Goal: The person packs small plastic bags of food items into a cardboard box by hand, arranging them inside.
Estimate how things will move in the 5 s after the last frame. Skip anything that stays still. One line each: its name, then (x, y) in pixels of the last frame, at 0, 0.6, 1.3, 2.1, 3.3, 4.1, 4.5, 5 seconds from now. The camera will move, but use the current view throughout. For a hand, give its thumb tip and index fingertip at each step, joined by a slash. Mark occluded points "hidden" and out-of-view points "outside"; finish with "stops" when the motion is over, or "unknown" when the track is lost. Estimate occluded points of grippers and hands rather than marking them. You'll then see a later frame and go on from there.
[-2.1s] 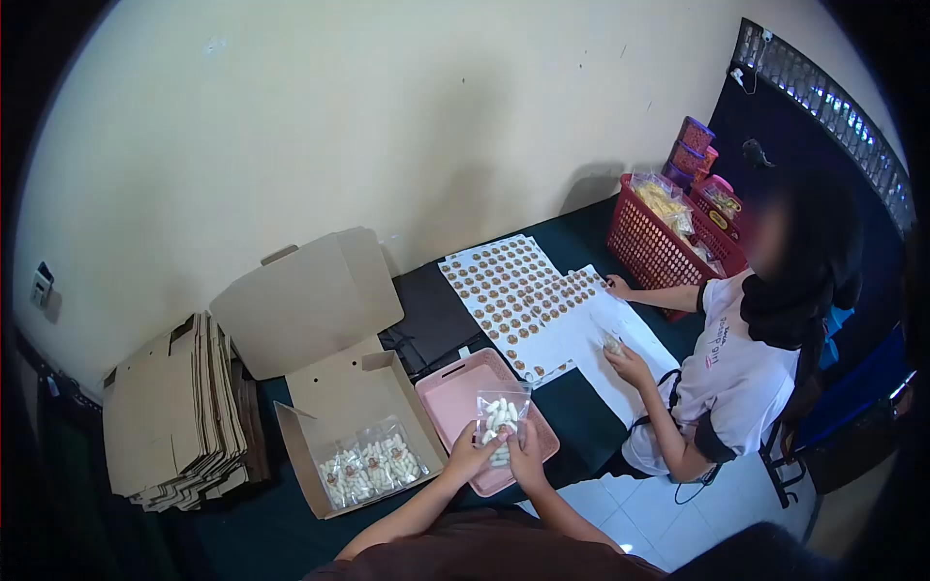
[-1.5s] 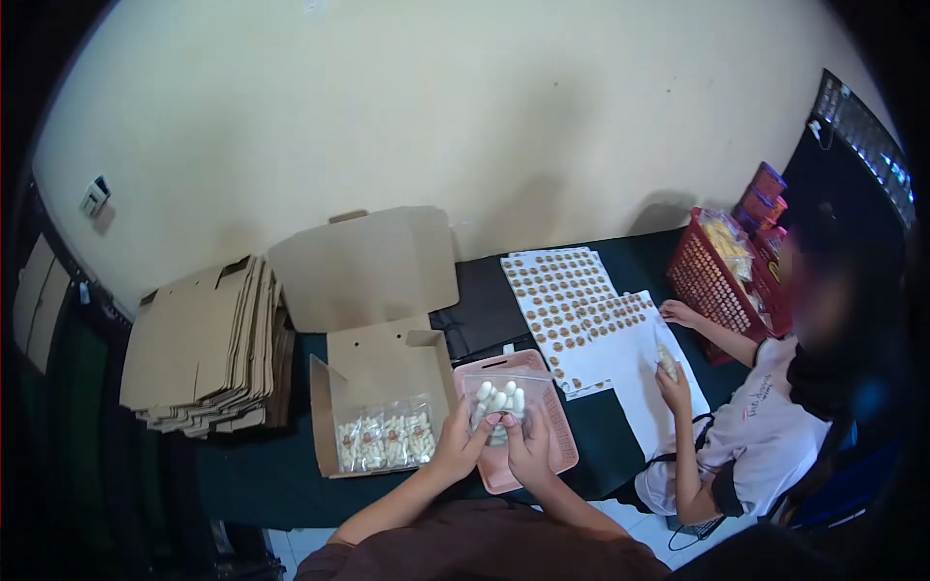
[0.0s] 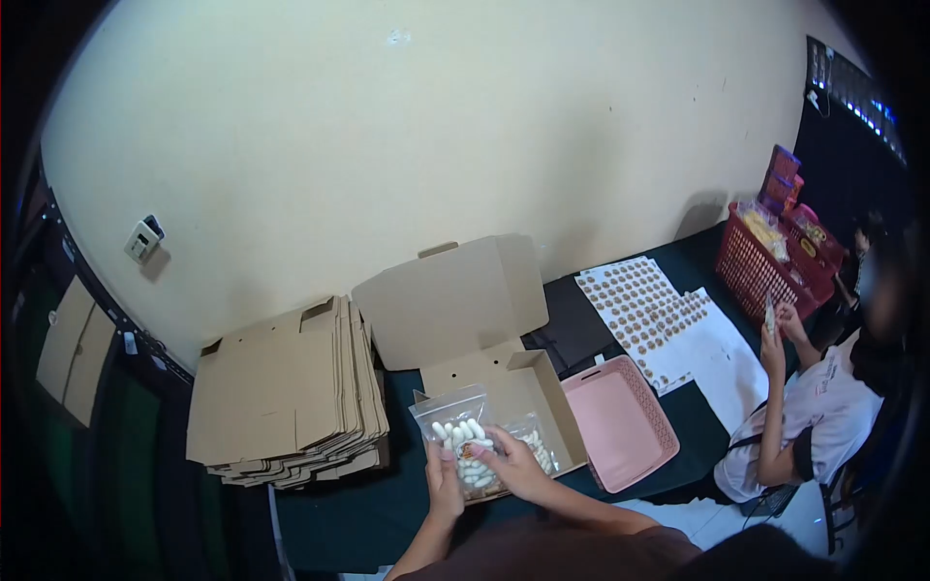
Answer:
clear zip bag of white snacks: (462, 440) (462, 429) (472, 440) (490, 442) (504, 464) (488, 478) (470, 470) (455, 461)
left hand: (450, 448)/(448, 428) (457, 439)/(449, 422) (484, 462)/(457, 427) (501, 463)/(475, 425) (515, 484)/(491, 442) (473, 448)/(478, 444) (445, 449)/(439, 423) (418, 437)/(400, 413)
right hand: (478, 446)/(471, 433) (471, 429)/(477, 411) (472, 435)/(468, 419) (496, 441)/(486, 423) (509, 426)/(503, 424) (496, 453)/(489, 450) (497, 451)/(487, 437) (478, 458)/(464, 445)

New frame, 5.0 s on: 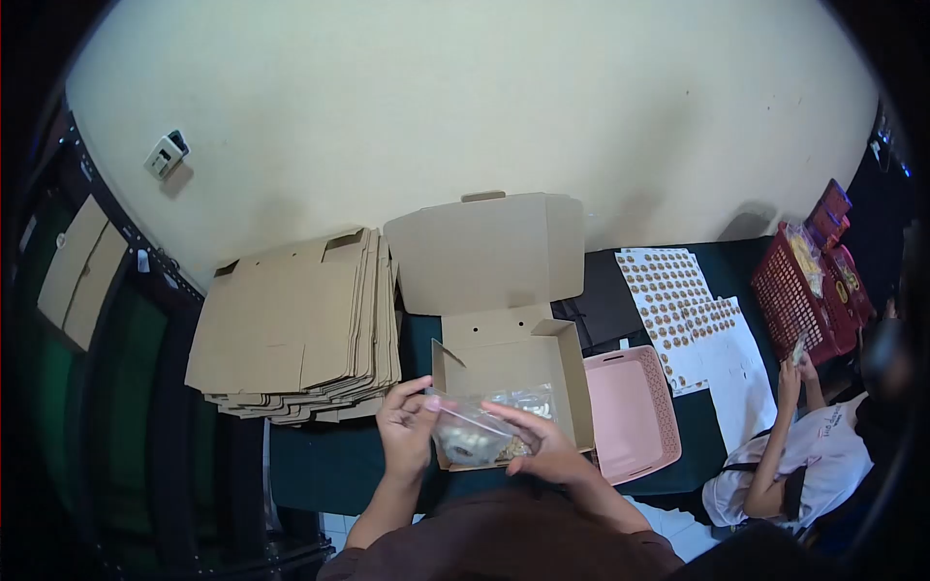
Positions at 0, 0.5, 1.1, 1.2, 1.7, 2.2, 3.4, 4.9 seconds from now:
clear zip bag of white snacks: (472, 434) (482, 418) (489, 442) (487, 446) (485, 446) (472, 405) (578, 412) (564, 423)
left hand: (437, 401)/(420, 371) (498, 445)/(485, 392) (471, 433)/(488, 426) (467, 425)/(486, 426) (454, 414)/(463, 408) (490, 420)/(473, 398) (550, 443)/(561, 435) (480, 450)/(474, 425)
right hand: (499, 437)/(486, 419) (487, 433)/(496, 387) (513, 423)/(503, 422) (515, 422)/(503, 422) (513, 417)/(499, 418) (521, 390)/(516, 375) (581, 416)/(595, 397) (496, 451)/(492, 429)

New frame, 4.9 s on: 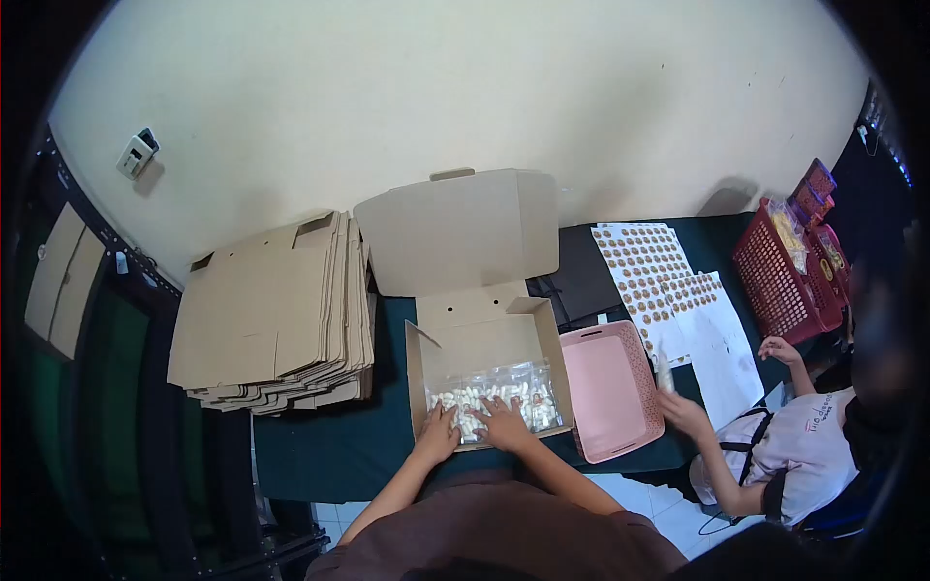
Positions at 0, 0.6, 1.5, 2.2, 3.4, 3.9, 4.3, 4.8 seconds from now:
clear zip bag of white snacks: (664, 373) (664, 373) (631, 396) (587, 363) (465, 429) (475, 421) (473, 412) (470, 423)
left hand: (459, 431)/(452, 406) (462, 438)/(450, 411) (631, 415)/(633, 419) (588, 372)/(581, 358) (472, 439)/(442, 393) (482, 438)/(466, 389) (479, 432)/(469, 396) (421, 397)/(438, 386)
right hand: (475, 431)/(470, 409) (485, 429)/(486, 417) (633, 418)/(631, 405) (591, 372)/(588, 359) (470, 423)/(468, 395) (481, 421)/(479, 396) (497, 381)/(488, 378) (492, 388)/(480, 384)

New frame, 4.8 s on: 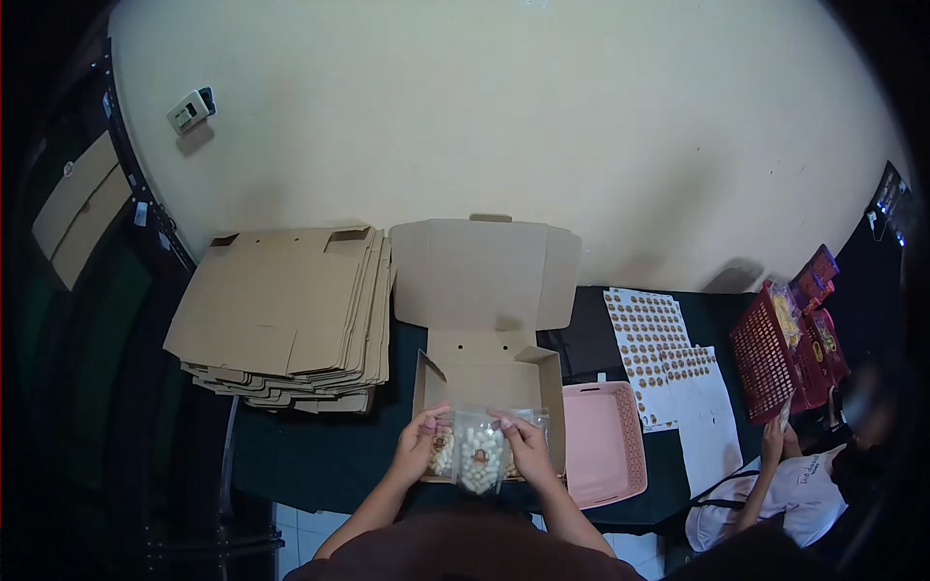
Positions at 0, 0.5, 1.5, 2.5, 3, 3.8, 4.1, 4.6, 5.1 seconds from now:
clear zip bag of white snacks: (481, 452) (460, 436) (467, 459) (473, 457) (469, 446) (471, 454) (485, 439) (472, 431) (469, 407)
left hand: (437, 421)/(451, 414) (468, 442)/(463, 421) (448, 439)/(453, 437) (451, 428)/(463, 432) (475, 444)/(468, 430) (467, 443)/(469, 432) (471, 462)/(468, 433) (435, 423)/(435, 413) (434, 368)/(437, 360)
right hand: (504, 423)/(492, 418) (471, 435)/(473, 415) (497, 442)/(484, 436) (481, 431)/(475, 425) (503, 417)/(491, 407) (495, 428)/(487, 427) (525, 420)/(518, 424) (511, 434)/(504, 433) (498, 405)/(495, 404)

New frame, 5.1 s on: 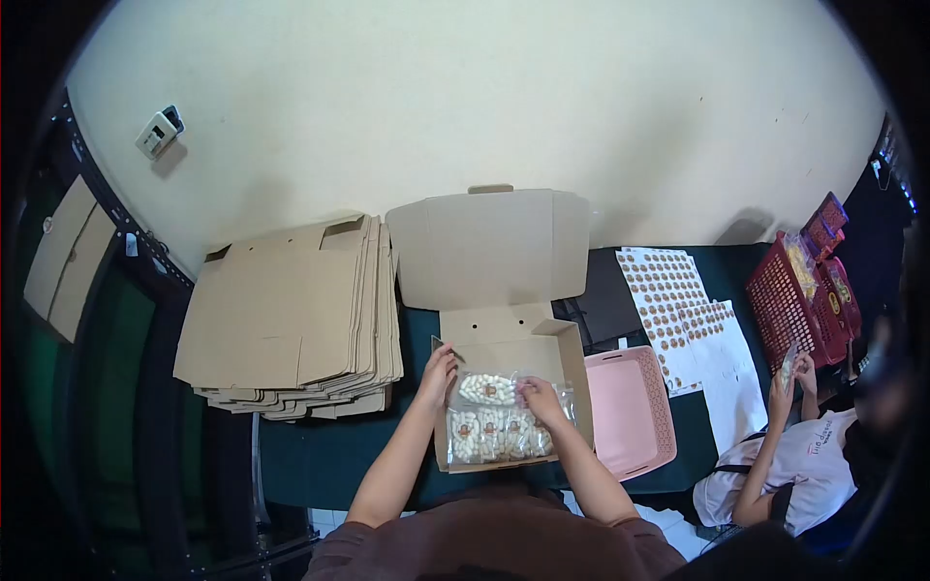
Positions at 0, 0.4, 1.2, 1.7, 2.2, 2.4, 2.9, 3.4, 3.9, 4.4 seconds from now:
clear zip bag of white snacks: (490, 389) (476, 367) stops
left hand: (449, 354)/(452, 344) (441, 349)/(441, 334) (492, 446)/(486, 421) (486, 456)/(480, 431) (504, 450)/(506, 429) (503, 451)/(502, 432) (514, 449)/(520, 430) (518, 454)/(526, 436) (487, 453)/(476, 430) (483, 451)/(473, 431)
right hand: (520, 384)/(516, 383) (505, 367)/(502, 358) (503, 376)/(509, 360) (503, 435)/(497, 420) (523, 436)/(523, 421) (525, 434)/(526, 418) (548, 429)/(545, 422) (548, 424)/(547, 417) (501, 429)/(500, 419) (495, 427)/(492, 421)

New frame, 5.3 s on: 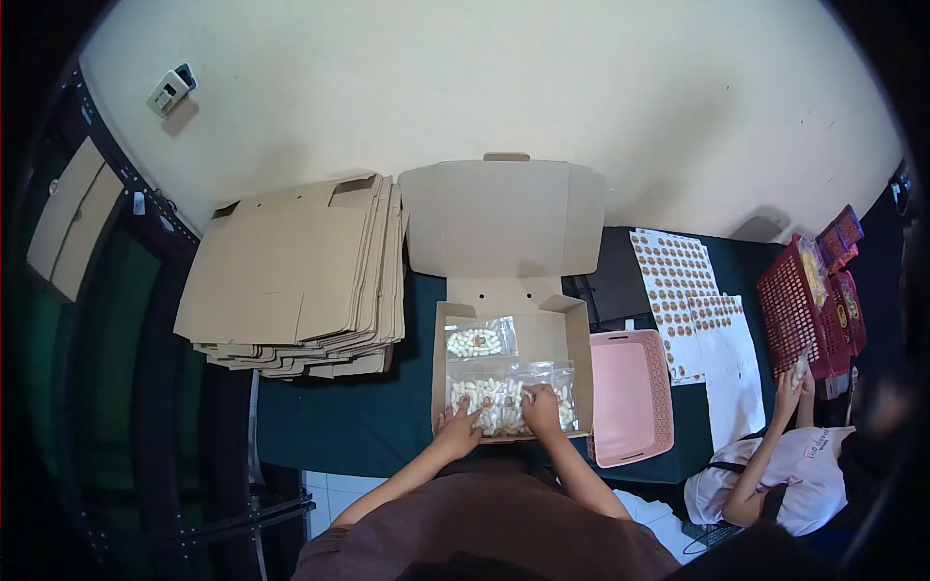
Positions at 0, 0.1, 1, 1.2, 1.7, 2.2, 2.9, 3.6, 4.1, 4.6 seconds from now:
right hand: (525, 396)/(527, 385) (523, 401)/(522, 392) (551, 403)/(558, 392) (547, 405)/(555, 390) (479, 356)/(468, 339) (489, 356)/(472, 341) (495, 411)/(489, 395) (537, 412)/(531, 394) (543, 415)/(542, 393) (543, 419)/(542, 395)

